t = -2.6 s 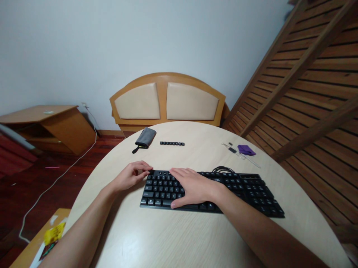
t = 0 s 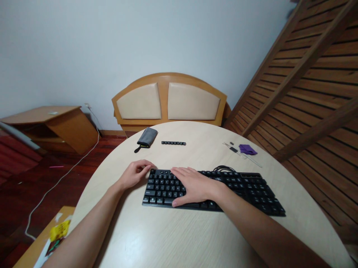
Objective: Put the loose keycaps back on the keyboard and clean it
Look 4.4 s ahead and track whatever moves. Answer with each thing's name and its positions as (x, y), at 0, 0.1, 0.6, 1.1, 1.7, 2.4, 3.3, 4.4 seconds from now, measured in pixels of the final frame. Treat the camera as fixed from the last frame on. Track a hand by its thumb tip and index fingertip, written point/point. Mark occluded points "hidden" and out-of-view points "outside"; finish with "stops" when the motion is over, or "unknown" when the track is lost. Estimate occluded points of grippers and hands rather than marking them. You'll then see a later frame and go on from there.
black keycap: (163, 143) (163, 143) (163, 143) (161, 144) (161, 165) (160, 170) stops
left hand: (153, 166)/(155, 168) (153, 161)/(155, 163) (160, 147)/(161, 142) (161, 146)/(162, 145) (160, 166)/(161, 165) (160, 171)/(162, 171) stops
right hand: (173, 207)/(169, 170) (173, 207)/(169, 170) (172, 207)/(170, 170) (173, 207)/(170, 170) (173, 207)/(169, 171) (172, 207)/(169, 170) (172, 207)/(168, 170) (196, 190)/(194, 172)

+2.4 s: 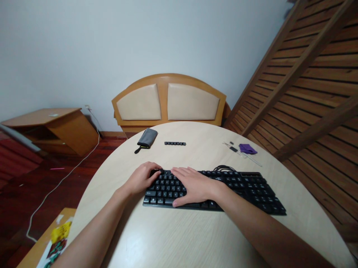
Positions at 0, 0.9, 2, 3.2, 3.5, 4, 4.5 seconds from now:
left hand: (160, 171)/(163, 171) (161, 172)/(163, 171) (161, 171)/(164, 172) (162, 172)/(164, 173) (162, 171)/(164, 171) (163, 150)/(163, 144) (165, 147)/(164, 147)
right hand: (173, 207)/(169, 170) (173, 207)/(169, 170) (197, 189)/(195, 172) stops

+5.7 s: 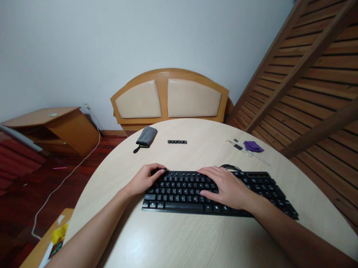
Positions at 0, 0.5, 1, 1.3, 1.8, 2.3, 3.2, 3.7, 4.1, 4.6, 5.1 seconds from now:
black keycap: (169, 141) (169, 141) (169, 141) (169, 141) (169, 141) (169, 141) (169, 141) (169, 141) (167, 144) (168, 168) (170, 173)
left hand: (165, 170)/(169, 172) (165, 172)/(168, 173) (166, 173)/(168, 172) (167, 173)/(169, 173) (167, 173)/(170, 173) (167, 172)/(170, 173) (164, 164)/(167, 166) (168, 146)/(169, 139) (167, 145)/(167, 145) (167, 168)/(168, 167) (169, 172)/(172, 172)

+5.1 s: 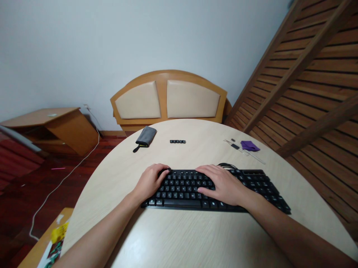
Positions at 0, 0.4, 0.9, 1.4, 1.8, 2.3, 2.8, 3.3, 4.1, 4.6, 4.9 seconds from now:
black keycap: (172, 141) (172, 141) (172, 141) (172, 141) (172, 141) (172, 141) (172, 141) (172, 141) (170, 141) (172, 155) (173, 166)
right hand: (199, 189)/(195, 172) (199, 189)/(195, 172) (199, 189)/(195, 172) (199, 189)/(195, 172) (198, 189)/(195, 172) (198, 189)/(195, 172) (198, 189)/(195, 173) (198, 187)/(195, 173) (172, 143)/(171, 139) (174, 156)/(173, 156) (176, 167)/(173, 167)

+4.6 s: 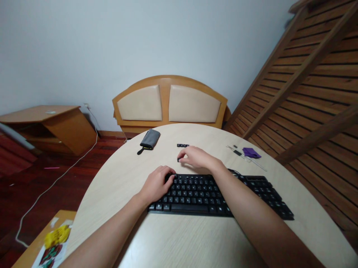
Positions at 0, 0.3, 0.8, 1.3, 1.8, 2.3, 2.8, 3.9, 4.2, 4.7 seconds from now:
black keycap: (178, 159) (181, 171) (180, 174) (179, 175) (178, 175) (179, 175) (178, 175) (177, 175) (177, 175) hidden
black keycap: (178, 145) (178, 145) (178, 145) (178, 145) (178, 145) (178, 145) (178, 145) (180, 157) (187, 168) (187, 174)
left hand: (173, 175)/(175, 175) (173, 176)/(175, 175) (173, 176)/(175, 175) (173, 176)/(175, 176) (173, 176)/(176, 176) (173, 176)/(175, 176) (173, 176)/(175, 176) (173, 176)/(175, 176) (173, 176)/(175, 176) (180, 184)/(182, 176)
right hand: (180, 160)/(178, 160) (183, 171)/(179, 171) (183, 173)/(179, 174) (181, 175)/(179, 174) (180, 175)/(180, 174) (180, 174)/(180, 174) (181, 176)/(180, 175) (181, 158)/(178, 158) (188, 170)/(184, 168) (188, 175)/(184, 175)

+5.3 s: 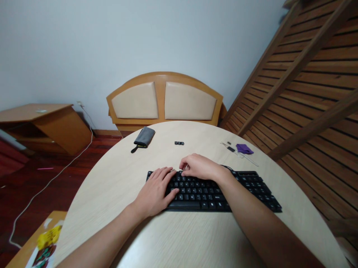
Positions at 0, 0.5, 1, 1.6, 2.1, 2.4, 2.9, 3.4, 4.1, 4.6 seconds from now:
black keycap: (183, 144) (183, 144) (183, 144) (183, 144) (182, 143) (185, 146) (190, 170) (189, 172) stops
left hand: (178, 189)/(178, 172) (177, 190)/(181, 174) (177, 189)/(181, 175) (174, 190)/(177, 174) (166, 188)/(172, 176) (166, 188)/(172, 176) (167, 185)/(172, 171) (175, 188)/(175, 172) stops
right hand: (183, 174)/(180, 171) (183, 172)/(182, 172) (184, 173)/(182, 172) (185, 164)/(184, 162) (183, 146)/(184, 141) (185, 148)/(187, 145) (192, 172)/(189, 172) (191, 174)/(188, 174) (192, 174)/(190, 173) (191, 172)/(191, 173)

